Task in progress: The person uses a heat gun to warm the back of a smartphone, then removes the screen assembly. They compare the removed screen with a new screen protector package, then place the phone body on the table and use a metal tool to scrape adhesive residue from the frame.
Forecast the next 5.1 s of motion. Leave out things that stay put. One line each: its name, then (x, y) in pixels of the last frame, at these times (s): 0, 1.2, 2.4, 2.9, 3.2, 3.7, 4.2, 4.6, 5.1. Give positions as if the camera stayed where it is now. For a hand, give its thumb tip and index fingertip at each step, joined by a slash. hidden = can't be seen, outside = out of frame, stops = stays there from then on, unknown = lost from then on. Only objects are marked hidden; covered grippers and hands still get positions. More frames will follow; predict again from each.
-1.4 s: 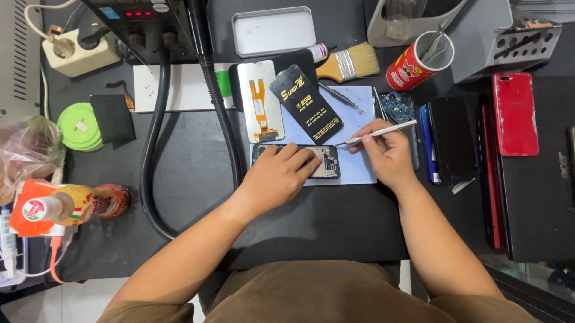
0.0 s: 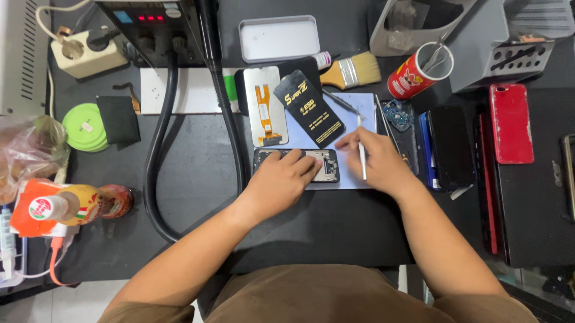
thin silver metal scraping tool: (361, 151) (351, 158) (352, 155) (347, 158) (351, 157) (392, 142) (346, 154) stops
right hand: (345, 148)/(348, 143) (339, 158)/(345, 154) (338, 153)/(347, 151) (341, 161)/(344, 154) (340, 159)/(347, 152) (383, 138)/(381, 125) (355, 163)/(345, 151) (358, 168)/(346, 155) (359, 167)/(344, 157)

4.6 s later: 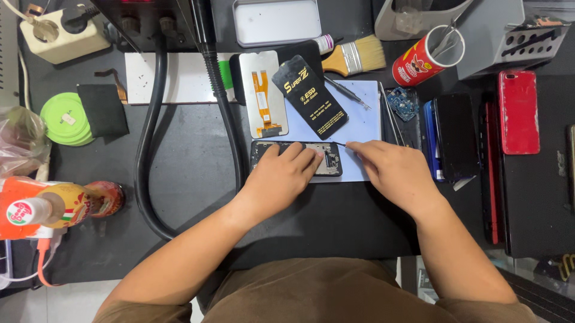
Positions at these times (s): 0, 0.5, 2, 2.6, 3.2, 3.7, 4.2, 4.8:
thin silver metal scraping tool: (344, 145) (345, 146) (333, 145) (338, 145) (339, 144) (332, 144) (321, 144) (328, 144)
right hand: (362, 159)/(349, 145) (363, 158)/(347, 147) (351, 150)/(340, 143) (356, 152)/(348, 144) (356, 151)/(347, 145) (352, 153)/(340, 144) (344, 154)/(331, 144) (348, 152)/(336, 142)

